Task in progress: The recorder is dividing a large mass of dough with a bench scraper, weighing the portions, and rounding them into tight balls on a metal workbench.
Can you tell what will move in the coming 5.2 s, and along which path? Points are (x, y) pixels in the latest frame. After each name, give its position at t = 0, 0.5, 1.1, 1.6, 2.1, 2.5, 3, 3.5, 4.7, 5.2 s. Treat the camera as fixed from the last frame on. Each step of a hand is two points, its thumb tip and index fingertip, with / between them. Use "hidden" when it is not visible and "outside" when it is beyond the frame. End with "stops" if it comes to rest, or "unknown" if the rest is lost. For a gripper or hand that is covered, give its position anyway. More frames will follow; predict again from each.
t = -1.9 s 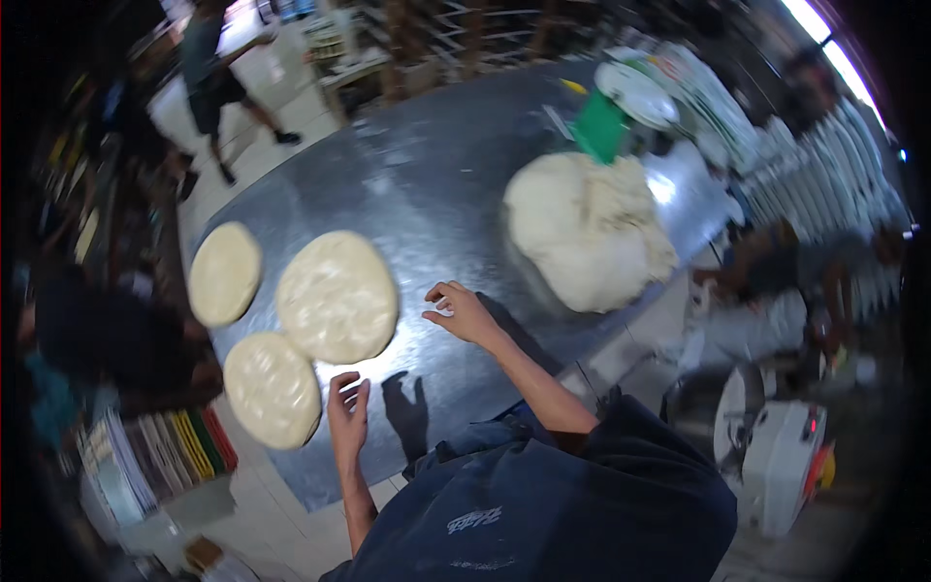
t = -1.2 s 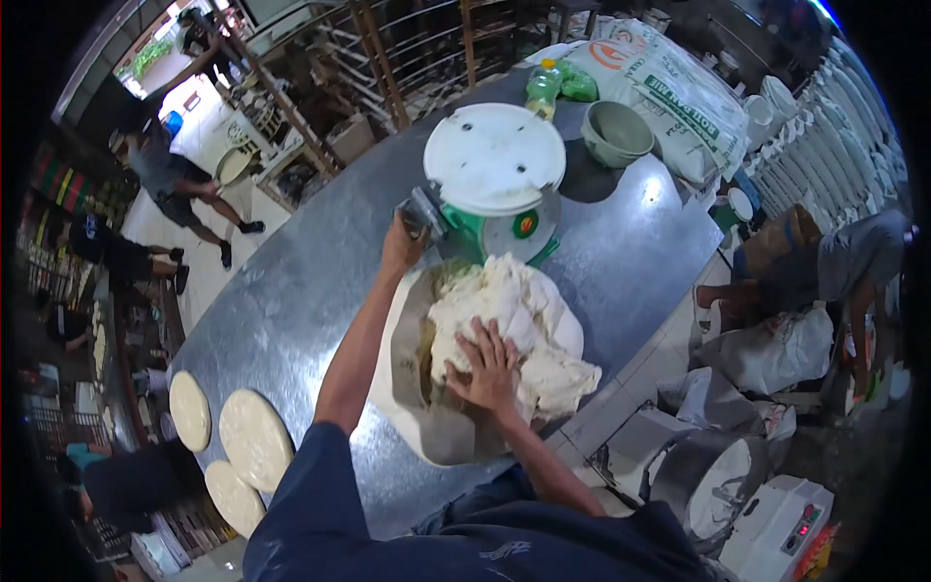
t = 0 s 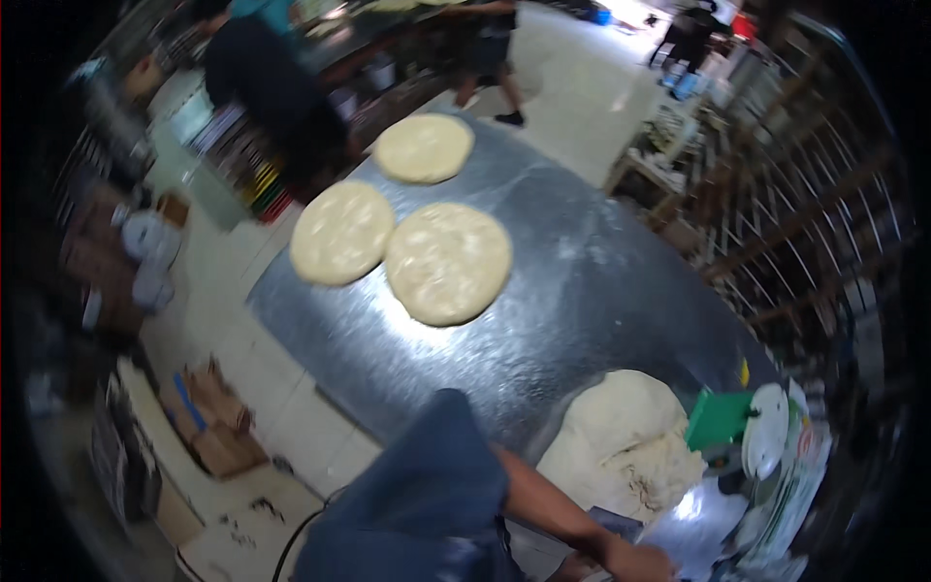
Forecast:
metal bench scraper: (615, 527) hidden hidden (685, 427) (659, 357) (677, 432) (637, 384) (652, 471) (591, 432) (557, 412)
large rough dough mass: (623, 451) (623, 451) (623, 451) (623, 457) (613, 450) (626, 458) (630, 457) (621, 474) stops
left hand: outside outside outside (645, 396)/(637, 361) (633, 393)/(613, 369) (558, 409)/(538, 366) (605, 396)/(585, 368) (491, 402)/(497, 352) (474, 402)/(465, 390) (497, 387)/(486, 385)
right hand: (609, 518)/(608, 504) (510, 478)/(519, 469) (473, 526)/(491, 523) (680, 430)/(704, 425) (655, 366)/(672, 355) (677, 430)/(698, 436) (632, 402)/(641, 395) (659, 469)/(668, 482) (585, 434)/(606, 445) (540, 434)/(555, 430)

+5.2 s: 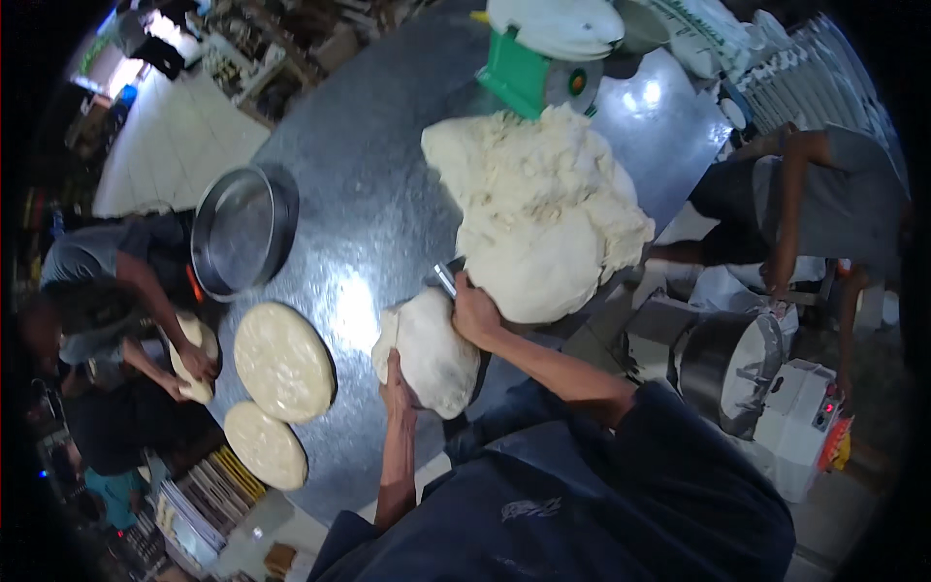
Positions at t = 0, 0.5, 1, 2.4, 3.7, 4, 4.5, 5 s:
metal bench scraper: (442, 279) (653, 29) (639, 7) (396, 14) (628, 281) (606, 288) (481, 293) (501, 316)
green scale with white tray: (547, 52) (547, 52) (547, 52) (369, 135) (400, 276) (388, 245) stops
large smooth white dough portion: (429, 351) (586, 35) outside (328, 181) stops
small dough piece: hidden hidden hidden hidden hidden hidden (477, 322) (473, 349)
left hand: (392, 354)/(398, 351) (443, 5)/(462, 5) (541, 13)/(475, 5) (284, 109)/(287, 112) (392, 268)/(334, 286) (404, 251)/(346, 266) (485, 348)/(471, 335) (458, 387)/(448, 393)
right hand: (463, 304)/(463, 286) (635, 57)/(638, 39) (626, 20)/(659, 15) (386, 39)/(416, 11) (619, 290)/(654, 276) (598, 299)/(622, 276) (506, 313)/(501, 297) (518, 336)/(520, 315)

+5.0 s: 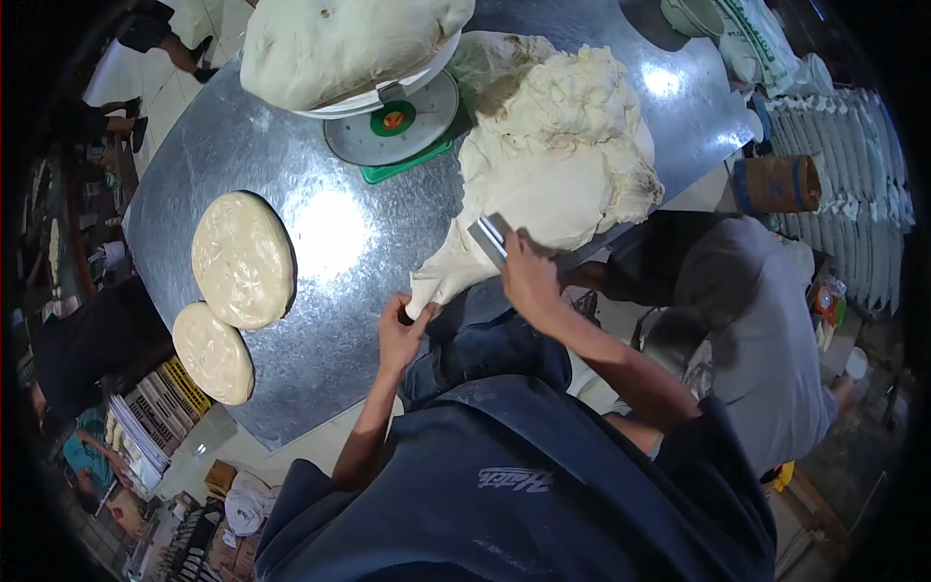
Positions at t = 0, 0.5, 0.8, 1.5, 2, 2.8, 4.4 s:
metal bench scraper: (490, 240) (460, 215) (457, 232) (547, 209) (489, 218) (556, 248) (484, 234)
small dough piece: (448, 272) (372, 89) outside outside outside hidden hidden
small dough piece: hidden hidden hidden (506, 234) (443, 275) outside hidden
left hand: (429, 309)/(417, 314) (338, 98)/(290, 52) outside (507, 225)/(489, 201) (426, 317)/(412, 320) (198, 46)/(212, 44) outside
right hand: (503, 265)/(511, 243) (449, 245)/(474, 213) (451, 246)/(477, 215) (553, 227)/(572, 205) (491, 247)/(505, 223) (545, 256)/(579, 245) (482, 246)/(505, 224)

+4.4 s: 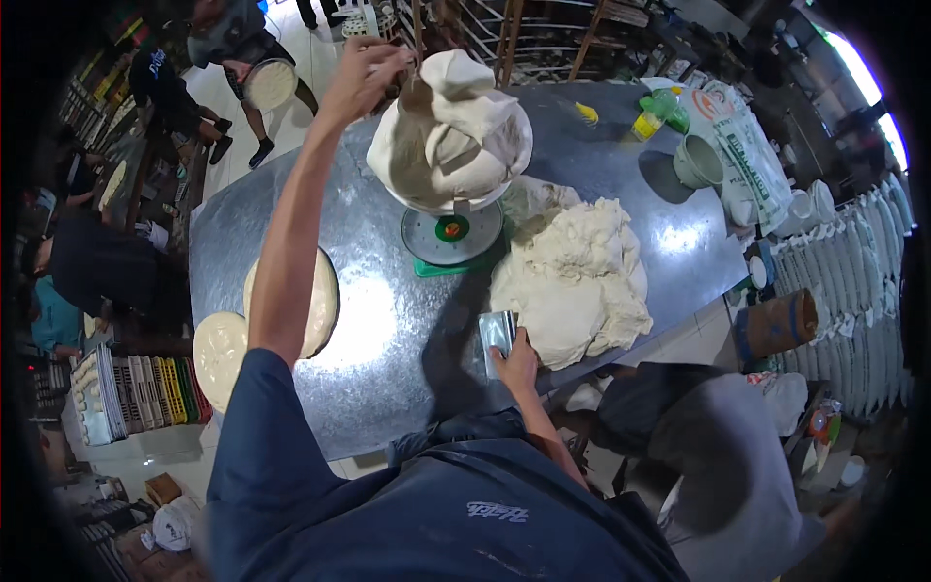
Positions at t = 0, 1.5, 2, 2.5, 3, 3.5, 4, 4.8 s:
metal bench scraper: (498, 340) (565, 312) stops
large smooth white dough portion: (444, 153) (464, 129) (446, 148) (386, 280) (388, 376) (400, 361) (410, 367) (397, 319)
left hand: (400, 64)/(406, 62) (456, 142)/(429, 103) (464, 118)/(436, 89) (408, 265)/(408, 246) (352, 400)/(322, 391) (387, 326)/(375, 313) (413, 419)/(399, 404) (409, 278)/(399, 253)
right hand: (494, 349)/(516, 336) (574, 212)/(587, 213) (463, 99)/(465, 105) (238, 289)/(264, 233) (394, 370)/(412, 323) (386, 343)/(400, 307) (416, 428)/(422, 403) (409, 318)/(450, 314)

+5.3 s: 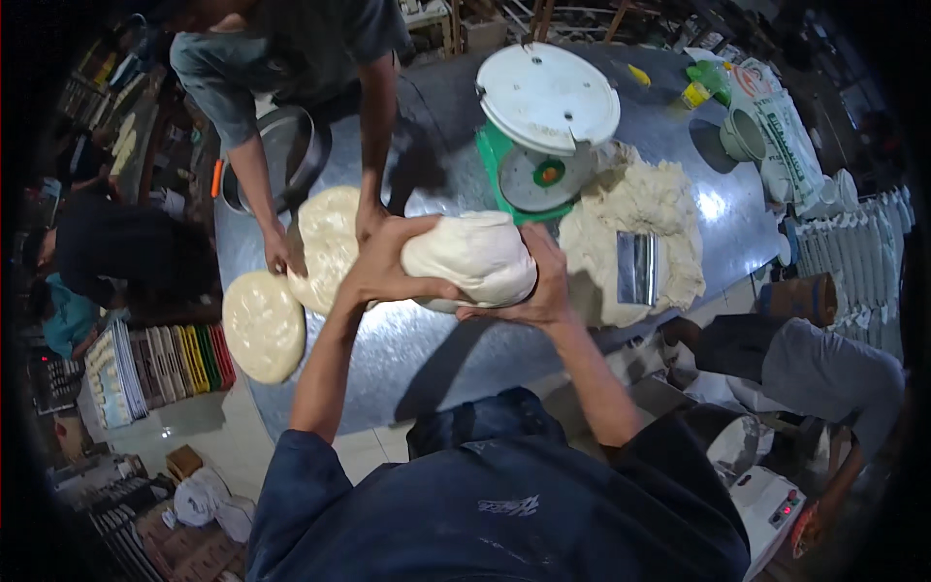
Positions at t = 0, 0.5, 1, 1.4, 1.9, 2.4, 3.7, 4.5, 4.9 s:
large smooth white dough portion: (468, 260) (497, 336) (467, 274) (462, 294) (467, 284) (371, 332) (371, 332) (369, 327) (267, 328)
flat glossy yellowish dough round: (263, 326) (263, 326) (263, 326) (263, 326) (263, 326) (263, 326) (244, 288) (254, 194) (254, 194)
left hand: (452, 304)/(453, 251) (423, 319)/(419, 319) (460, 220)/(444, 229) (384, 301)/(386, 301) (398, 282)/(429, 272) (305, 370)/(298, 370) (208, 334)/(208, 318) (321, 335)/(342, 332) (222, 345)/(234, 336)
right hand: (479, 309)/(507, 250) (553, 310)/(544, 309) (486, 236)/(504, 232) (525, 249)/(534, 238) (500, 233)/(482, 243) (424, 255)/(432, 239) (238, 247)/(237, 240) (381, 283)/(391, 289) (288, 279)/(291, 278)

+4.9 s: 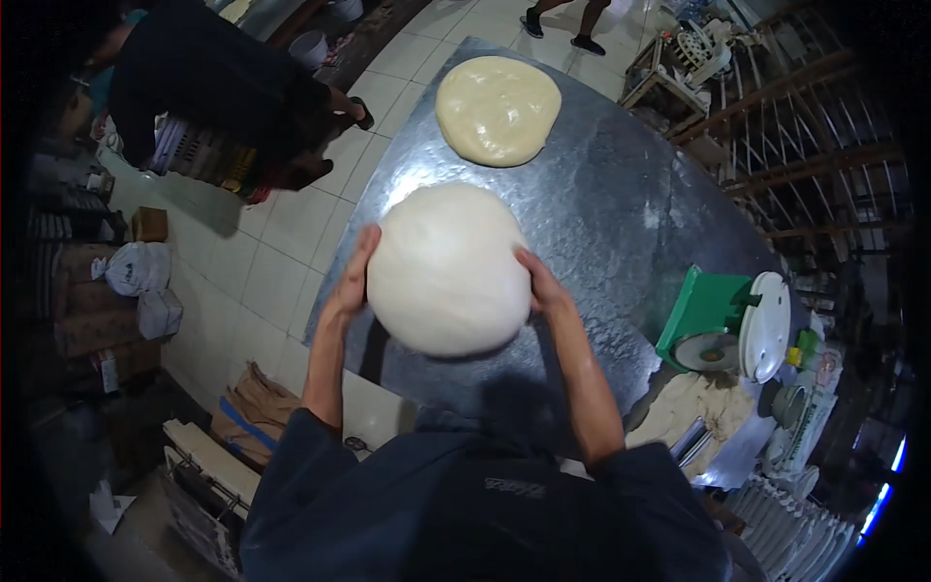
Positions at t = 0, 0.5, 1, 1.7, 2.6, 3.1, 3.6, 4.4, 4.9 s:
metal bench scraper: (689, 442) (689, 442) (689, 422) (703, 462) (744, 352) (714, 413) (711, 398) (683, 409) (673, 412)
green scale with white tray: (733, 327) (733, 327) (733, 327) (710, 304) (721, 309) stops
large rough dough mass: (691, 422) (691, 422) (691, 422) (691, 422) (687, 400) (718, 436) (707, 430) stops
large smooth white dough portion: (448, 269) (421, 237) stops
lumpy white dough portion: hidden hidden hidden hidden hidden hidden (677, 408) (659, 407) (606, 410)
left hand: (375, 236)/(383, 228) (455, 232)/(453, 201) (592, 335)/(590, 306) (669, 331)/(658, 313) (728, 343)/(704, 314) (627, 424)/(611, 404) (699, 408)/(683, 394) (679, 404)/(677, 372) (582, 419)/(559, 400)
right hand: (518, 253)/(500, 240) (555, 347)/(564, 346) (686, 425)/(704, 437) (712, 462)/(719, 462) (731, 361)/(743, 360) (724, 417)/(730, 412) (703, 413)/(718, 408) (677, 419)/(695, 414) (678, 412)/(691, 414)

